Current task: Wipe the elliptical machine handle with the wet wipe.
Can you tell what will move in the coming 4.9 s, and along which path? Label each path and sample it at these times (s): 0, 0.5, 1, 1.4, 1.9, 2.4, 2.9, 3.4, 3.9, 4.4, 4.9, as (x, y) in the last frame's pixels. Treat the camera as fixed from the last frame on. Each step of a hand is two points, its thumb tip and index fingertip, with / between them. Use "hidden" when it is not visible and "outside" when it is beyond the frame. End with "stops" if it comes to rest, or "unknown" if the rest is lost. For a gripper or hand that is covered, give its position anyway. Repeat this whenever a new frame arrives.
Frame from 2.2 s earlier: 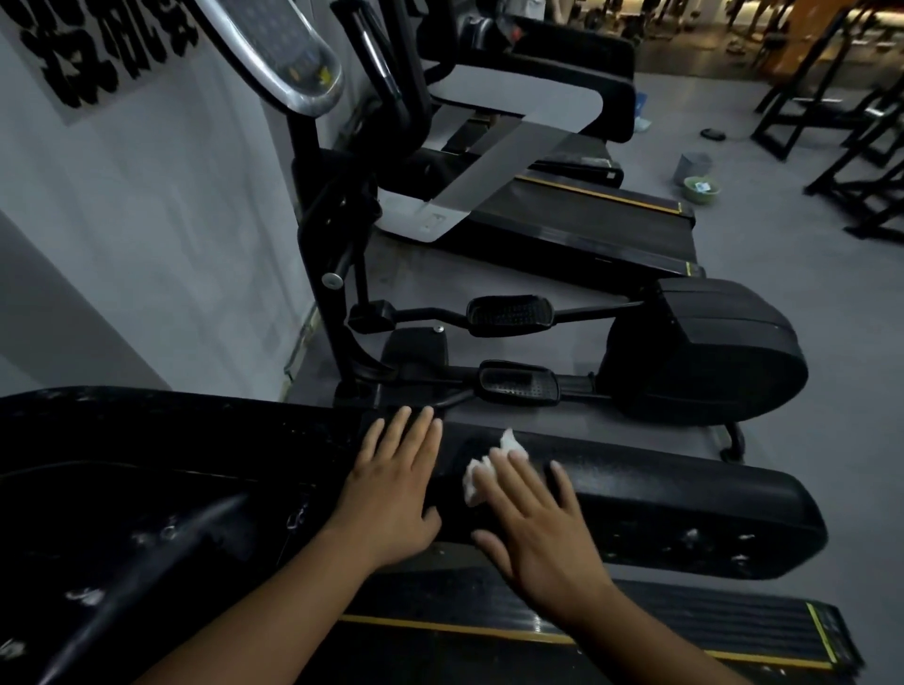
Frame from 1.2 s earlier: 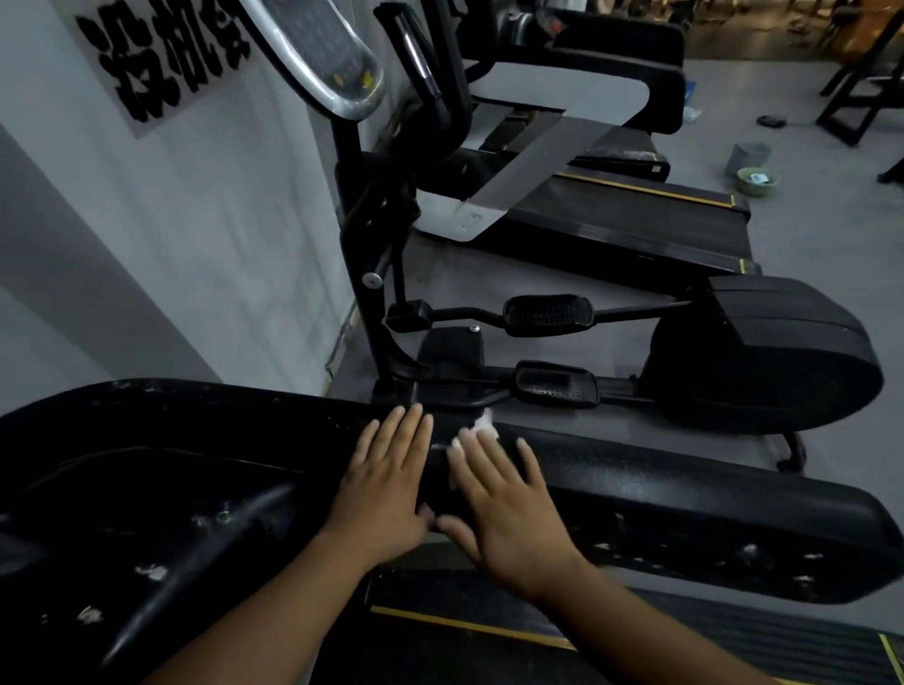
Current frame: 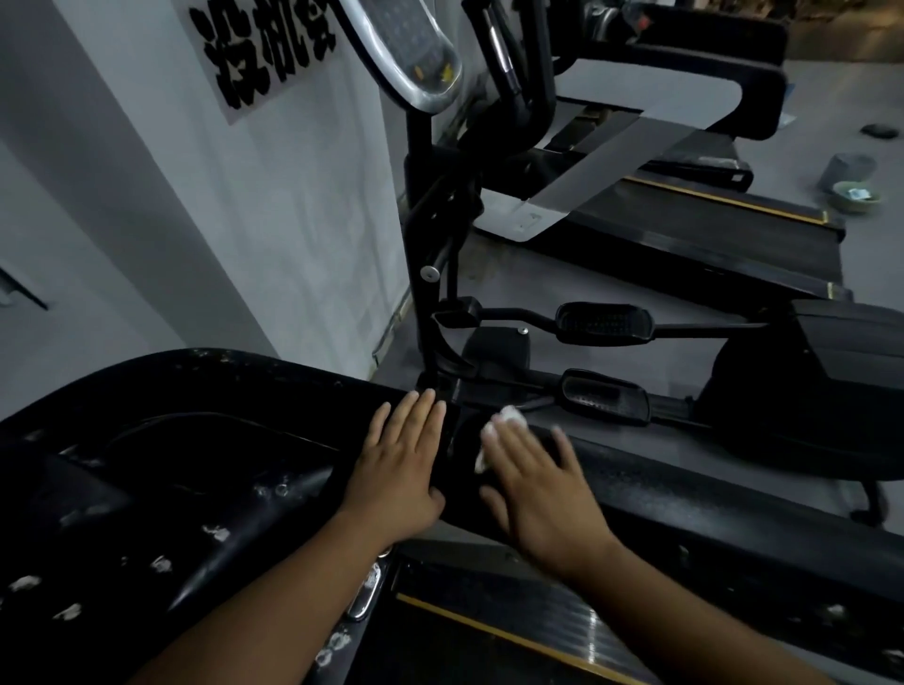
white wet wipe: (503, 429) (457, 418) (471, 415) (472, 430) (477, 428) (467, 427) (489, 415) (494, 433) (562, 464) (609, 468) (782, 547)
left hand: (429, 496)/(431, 406) (434, 502)/(432, 412) (447, 486)/(436, 395) (444, 481)/(435, 391) (441, 478)/(435, 391) (447, 482)/(434, 392) (442, 482)/(436, 393) (441, 482)/(436, 391) (493, 544)/(491, 446) (534, 561)/(534, 461) (722, 624)/(736, 519)
right hand: (484, 488)/(489, 436) (449, 436)/(458, 397) (428, 492)/(449, 426) (442, 519)/(451, 457) (465, 488)/(471, 438) (440, 500)/(452, 445) (454, 467)/(476, 411) (456, 501)/(480, 437) (538, 539)/(552, 474) (579, 528)/(603, 470) (741, 619)/(770, 548)

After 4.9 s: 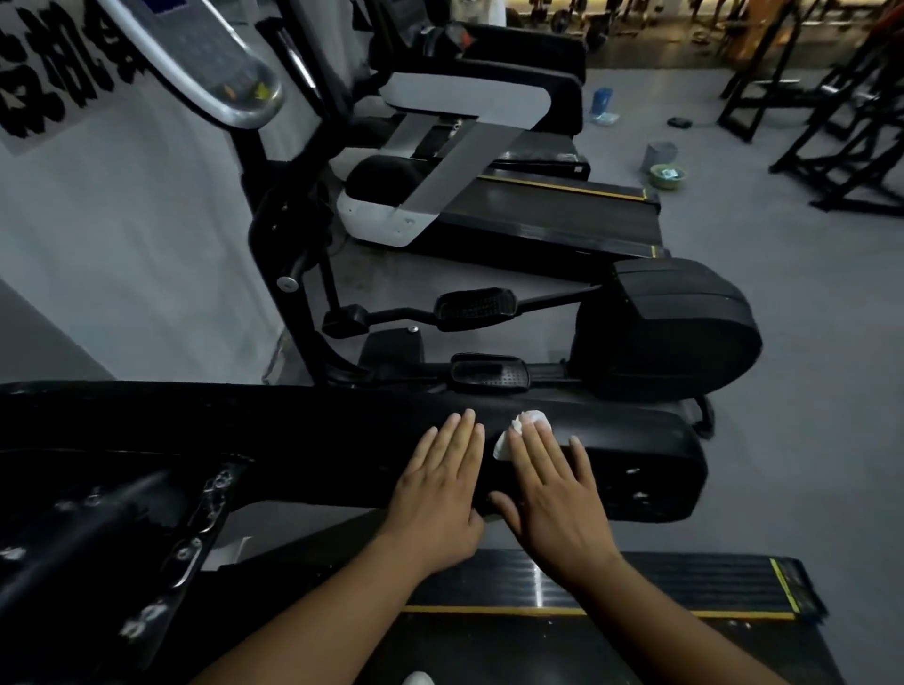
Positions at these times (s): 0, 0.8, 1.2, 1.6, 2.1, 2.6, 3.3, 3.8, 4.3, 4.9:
white wet wipe: (521, 431) (704, 531) (675, 515) (655, 504) (663, 506) (646, 500) (606, 503) (668, 507) (655, 517) (643, 498)
left hand: (480, 497)/(475, 415) (638, 575)/(650, 496) (613, 563)/(629, 503) (609, 537)/(629, 505) (586, 521)/(617, 497) (593, 533)/(619, 507) (590, 517)/(607, 496) (595, 515)/(611, 497) (611, 513)/(627, 496) (607, 514)/(626, 498)
right hand: (495, 491)/(518, 435) (679, 583)/(698, 528) (642, 553)/(677, 509) (613, 527)/(652, 501) (631, 525)/(665, 505) (608, 526)/(634, 505) (585, 532)/(599, 509) (635, 525)/(669, 505) (623, 537)/(653, 519) (609, 525)/(636, 500)

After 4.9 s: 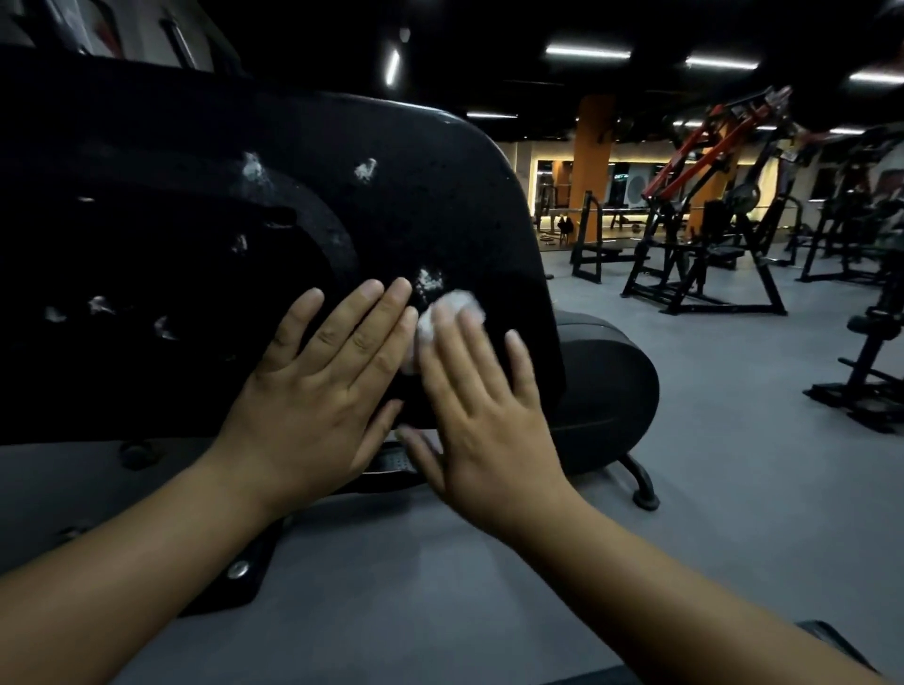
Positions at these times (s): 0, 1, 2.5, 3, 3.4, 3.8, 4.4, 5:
white wet wipe: (445, 318) (392, 290) (412, 184) (404, 211) (405, 169) (422, 120) (376, 215) (377, 131)
left hand: (394, 385)/(398, 295) (351, 395)/(325, 271) (363, 381)/(320, 236) (360, 373)/(303, 223) (352, 374)/(297, 226) stops
right hand: (407, 413)/(434, 323) (358, 410)/(373, 312) (366, 298)/(398, 194) (386, 312)/(400, 220) (377, 282)/(399, 187) (382, 239)/(417, 141) (357, 339)/(364, 237) (331, 253)/(362, 145)

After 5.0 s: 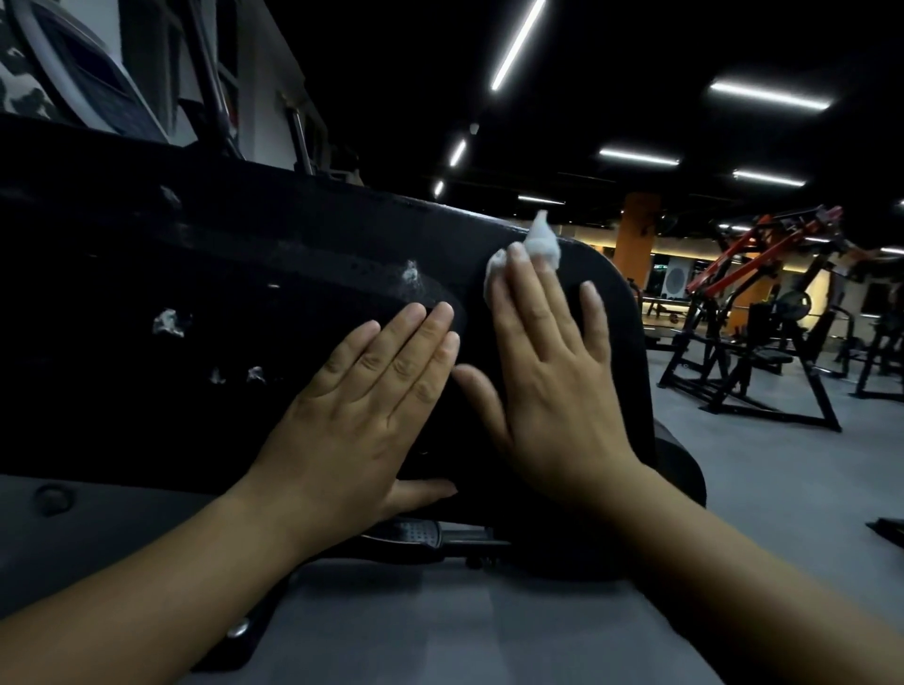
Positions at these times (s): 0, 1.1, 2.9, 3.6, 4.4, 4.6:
white wet wipe: (524, 254) (468, 352) (438, 432) (462, 429) (446, 321) (441, 289)
left hand: (451, 464)/(433, 321) (414, 478)/(376, 341) (329, 495)/(346, 377) (331, 490)/(345, 377) unknown
right hand: (464, 353)/(504, 261) (412, 470)/(445, 369) (411, 478)/(427, 422) (394, 506)/(455, 437) unknown

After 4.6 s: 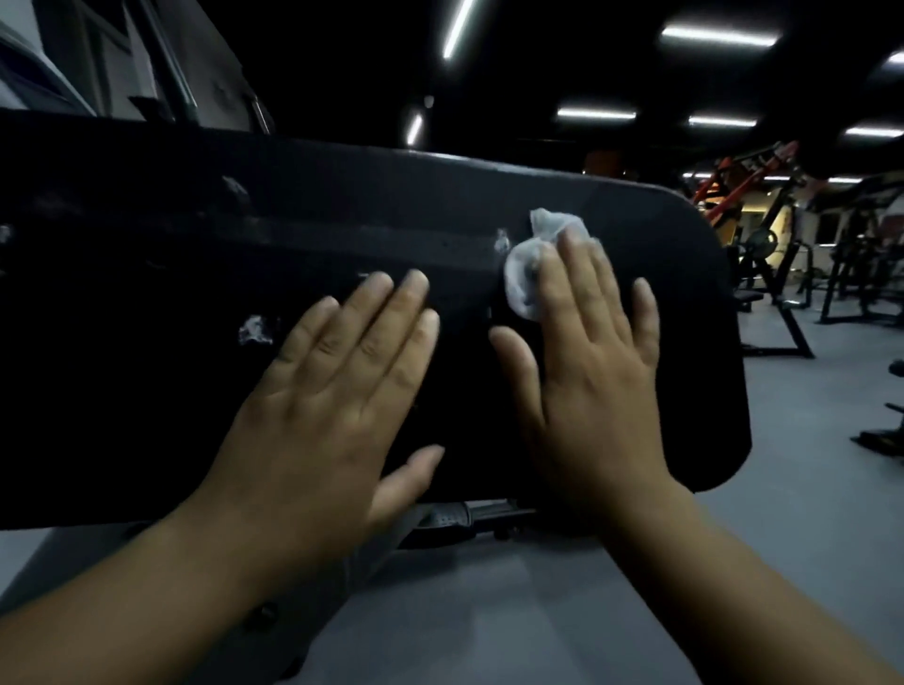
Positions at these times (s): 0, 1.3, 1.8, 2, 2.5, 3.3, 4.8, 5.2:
white wet wipe: (541, 257) (436, 232) (488, 230) (384, 309) (433, 384) (428, 192) (361, 320) (337, 268)
left hand: (435, 436)/(416, 303) (411, 356)/(358, 216) (352, 393)/(295, 252) (350, 394)/(293, 254) (341, 400)/(292, 251) (343, 402)/(294, 253) (270, 430)/(181, 317) (242, 453)/(167, 337)
right hand: (503, 323)/(546, 246) (399, 377)/(427, 263) (454, 348)/(484, 247) (368, 452)/(378, 335) (450, 493)/(422, 407) (390, 262)/(426, 184) (362, 428)/(358, 318) (340, 380)/(342, 265)

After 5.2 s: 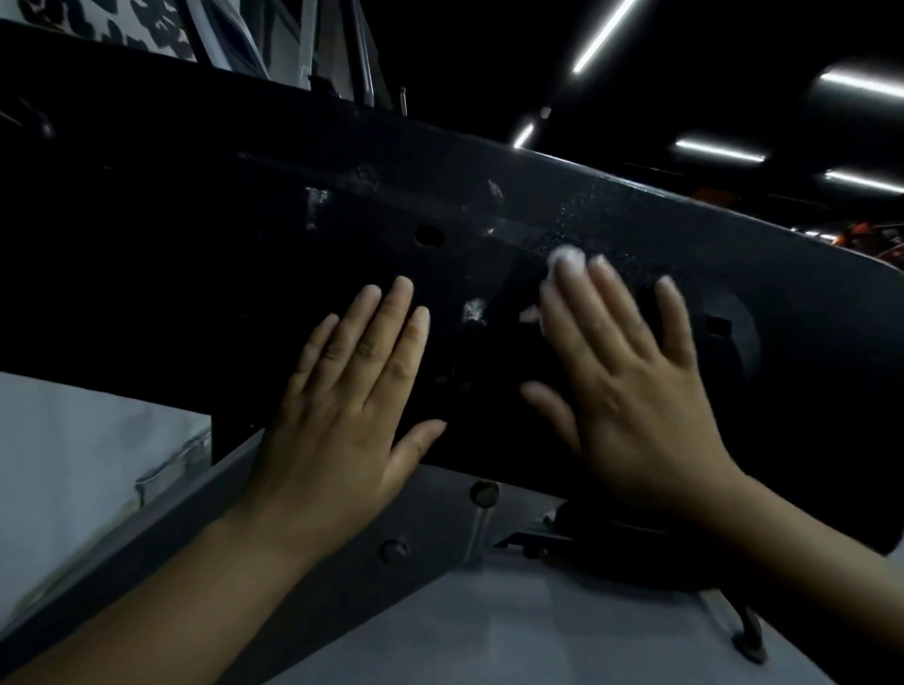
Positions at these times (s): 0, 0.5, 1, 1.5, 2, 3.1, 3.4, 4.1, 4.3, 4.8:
white wet wipe: (559, 274) (467, 332) (478, 288) (479, 305) (488, 261) (480, 211) (504, 171) (494, 223) (421, 368) (426, 264)
left hand: (439, 411)/(409, 302) (425, 431)/(389, 331) (427, 418)/(391, 326) (436, 422)/(391, 327) (433, 424)/(391, 324) (411, 320)/(367, 210) (405, 328)/(362, 214) (381, 399)/(321, 274) (369, 415)/(308, 306) (351, 407)/(288, 305)
right hand: (534, 371)/(562, 272) (439, 442)/(455, 346) (509, 345)/(484, 278) (455, 410)/(450, 331) (460, 349)/(495, 252) (417, 324)/(462, 223) (429, 268)/(480, 175) (434, 323)/(478, 229) (415, 460)/(410, 373) (385, 370)/(410, 274)

